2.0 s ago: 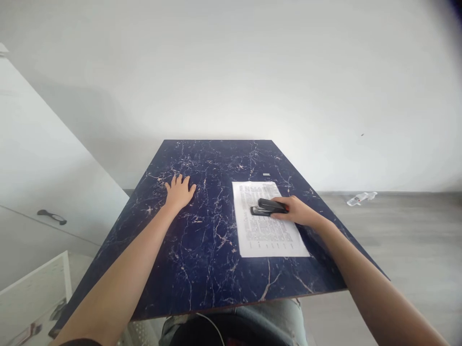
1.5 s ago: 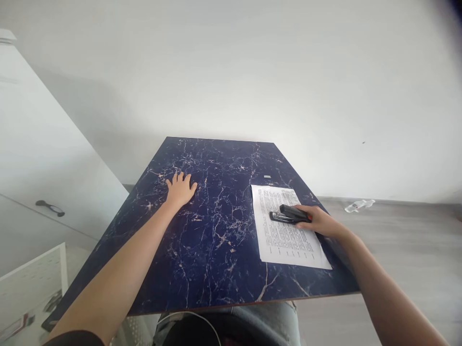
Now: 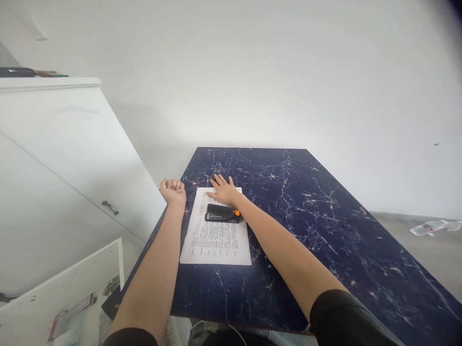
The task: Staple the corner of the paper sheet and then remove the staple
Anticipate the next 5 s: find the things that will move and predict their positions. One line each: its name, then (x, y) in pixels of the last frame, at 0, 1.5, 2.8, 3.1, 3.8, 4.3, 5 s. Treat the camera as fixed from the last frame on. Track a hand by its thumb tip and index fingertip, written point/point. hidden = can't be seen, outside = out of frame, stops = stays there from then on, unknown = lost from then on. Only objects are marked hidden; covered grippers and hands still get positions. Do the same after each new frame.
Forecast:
black stapler with orange button: (223, 213) (223, 213) (258, 217) (260, 218) (271, 203) (272, 203) (264, 220)
printed paper sheets: (217, 228) (260, 231) stops
left hand: (165, 177)/(169, 189) (223, 184)/(228, 193) (236, 195)/(245, 196) (236, 194)/(245, 196) (252, 195)/(256, 194) (253, 196)/(255, 197) (251, 193)/(249, 186)
right hand: (205, 194)/(210, 180) (292, 175)/(289, 183) (276, 215)/(265, 214) (267, 225)/(265, 215) (280, 213)/(268, 209) (283, 212)/(268, 209) (270, 225)/(270, 217)

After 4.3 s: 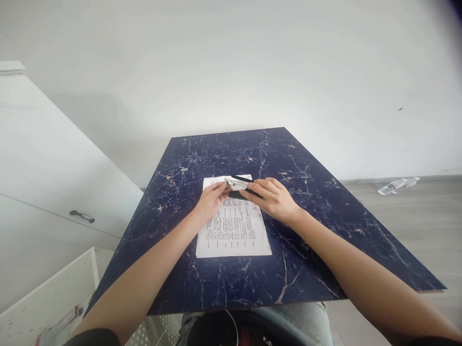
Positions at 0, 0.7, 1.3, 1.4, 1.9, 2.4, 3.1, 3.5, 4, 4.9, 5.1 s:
black stapler with orange button: (243, 187) (238, 205) (238, 209) (238, 209) (238, 209) (238, 209) (238, 209) (238, 209) (238, 209) (246, 195) (246, 195)
short staple strip: hidden hidden (240, 191) (241, 190) (240, 191) (286, 171) (283, 166) stops
long staple strip: hidden (217, 177) (233, 191) (234, 190) (233, 190) (183, 168) (187, 178) (188, 177) (195, 171) (228, 194) (229, 194)
left hand: (226, 183)/(228, 184) (220, 181)/(219, 174) (232, 192)/(234, 191) (233, 192)/(234, 192) (230, 189)/(233, 186) (181, 173)/(183, 171) (185, 179)/(187, 178) (186, 179)/(189, 174) (198, 175)/(200, 170) (230, 197)/(233, 194) (230, 198)/(233, 195)
right hand: (253, 195)/(239, 194) (244, 209)/(243, 202) (244, 198)/(238, 196) (244, 196)/(239, 196) (246, 191)/(241, 194) (292, 172)/(290, 171) (287, 171)/(286, 163) (277, 168)/(273, 167) (240, 214)/(234, 206) (248, 200)/(245, 193) (247, 199)/(245, 192)

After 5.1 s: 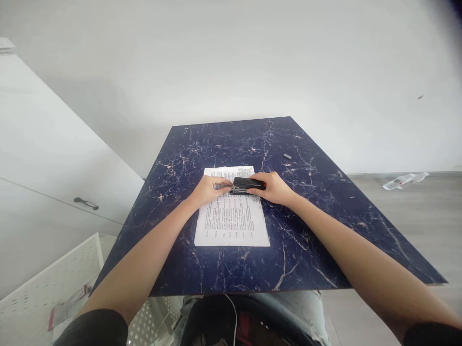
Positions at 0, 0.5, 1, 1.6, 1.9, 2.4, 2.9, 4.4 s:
black stapler with orange button: (248, 185) (248, 186) (247, 185) (247, 189) (243, 195) (242, 197) (266, 177) (271, 176)
printed paper sheets: (231, 208) (231, 208) (231, 208) (231, 208) (231, 208) (231, 208) (240, 211) (237, 217)
left hand: (231, 188)/(233, 186) (230, 190)/(233, 187) (230, 190)/(234, 187) (224, 195)/(232, 184) (230, 199)/(237, 190) (233, 202)/(236, 197) (216, 180)/(219, 173) (223, 181)/(226, 179)
right hand: (249, 190)/(247, 183) (249, 190)/(247, 183) (249, 190)/(247, 183) (248, 194)/(246, 188) (244, 199)/(244, 195) (240, 201)/(234, 191) (262, 178)/(257, 170) (264, 181)/(259, 176)

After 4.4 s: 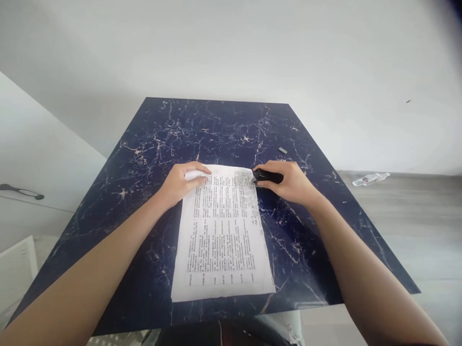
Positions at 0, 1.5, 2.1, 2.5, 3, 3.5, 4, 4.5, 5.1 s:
black stapler with orange button: (267, 177) (264, 188) (266, 188) (266, 188) (263, 188) (259, 189) (267, 185) (266, 175) (211, 209)
printed paper sheets: (222, 230) (230, 228) (230, 230) (229, 229) (232, 232) (232, 234) (233, 232) (229, 229) (227, 228)
left hand: (207, 179)/(211, 176) (215, 179)/(216, 178) (211, 177)/(214, 176) (209, 176)/(212, 176) (211, 177)/(214, 176) (213, 177)/(214, 175) (212, 178)/(214, 175) (210, 180)/(215, 174) (161, 148)/(167, 150)
right hand: (258, 183)/(252, 176) (257, 164)/(257, 182) (260, 164)/(259, 181) (260, 165)/(259, 182) (257, 165)/(257, 182) (253, 169)/(255, 184) (265, 160)/(263, 178) (281, 150)/(273, 171) (209, 228)/(210, 212)

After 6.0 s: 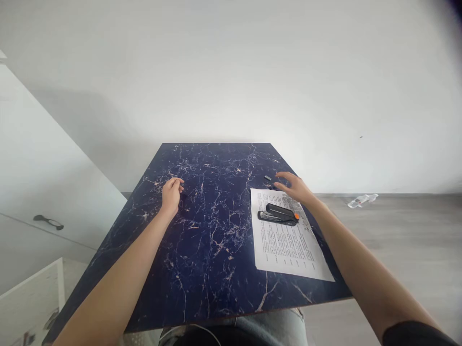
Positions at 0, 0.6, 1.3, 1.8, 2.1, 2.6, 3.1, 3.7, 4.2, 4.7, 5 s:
black stapler with orange button: (279, 215) (279, 215) (279, 215) (187, 217) (225, 212) (227, 210) (225, 209) (223, 196) (228, 208) (228, 212) (228, 212)
printed paper sheets: (287, 234) (287, 234) (182, 236) (181, 241) (223, 233) (227, 230) stops
short staple strip: (268, 178) hidden hidden hidden hidden hidden hidden hidden hidden hidden (237, 184)
left hand: (178, 182)/(183, 183) (145, 178)/(145, 184) (115, 181)/(120, 189) (121, 180)/(123, 188) (142, 177)/(142, 183) (189, 183)/(200, 188) (187, 181)/(200, 187) (214, 193)/(215, 192) (199, 182)/(197, 177) (221, 203)/(215, 191) (199, 186)/(196, 185)
right hand: (275, 182)/(273, 177) (253, 193)/(252, 181) (156, 197)/(161, 183) (172, 212)/(156, 210) (210, 204)/(195, 203) (239, 187)/(239, 197) (223, 208)/(223, 207) (234, 201)/(218, 198) (228, 207)/(227, 198) (226, 205)/(217, 204) (243, 187)/(241, 188)

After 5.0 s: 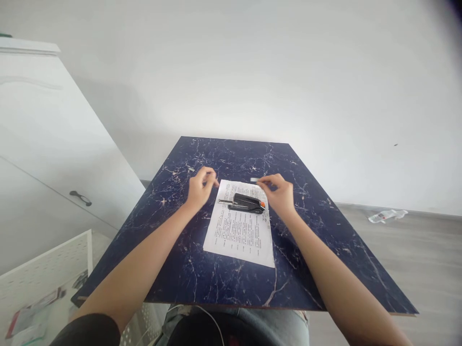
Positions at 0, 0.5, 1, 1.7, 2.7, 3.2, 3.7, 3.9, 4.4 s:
short staple strip: (254, 180) (282, 185) (283, 180) (283, 174) stops
left hand: (217, 178)/(214, 176) (195, 178)/(195, 170) (191, 178)/(196, 173) (224, 188)/(223, 189) (228, 203)/(230, 200) (229, 204)/(231, 202) (219, 205)/(227, 198) (221, 203)/(226, 199) (233, 207)/(236, 202)
right hand: (260, 183)/(258, 184) (285, 185)/(286, 183) (292, 175)/(286, 180) (291, 178)/(285, 184) (289, 179)/(284, 185) (289, 179)/(283, 185) (285, 176)/(282, 180) (258, 204)/(252, 193) (245, 213)/(243, 208)

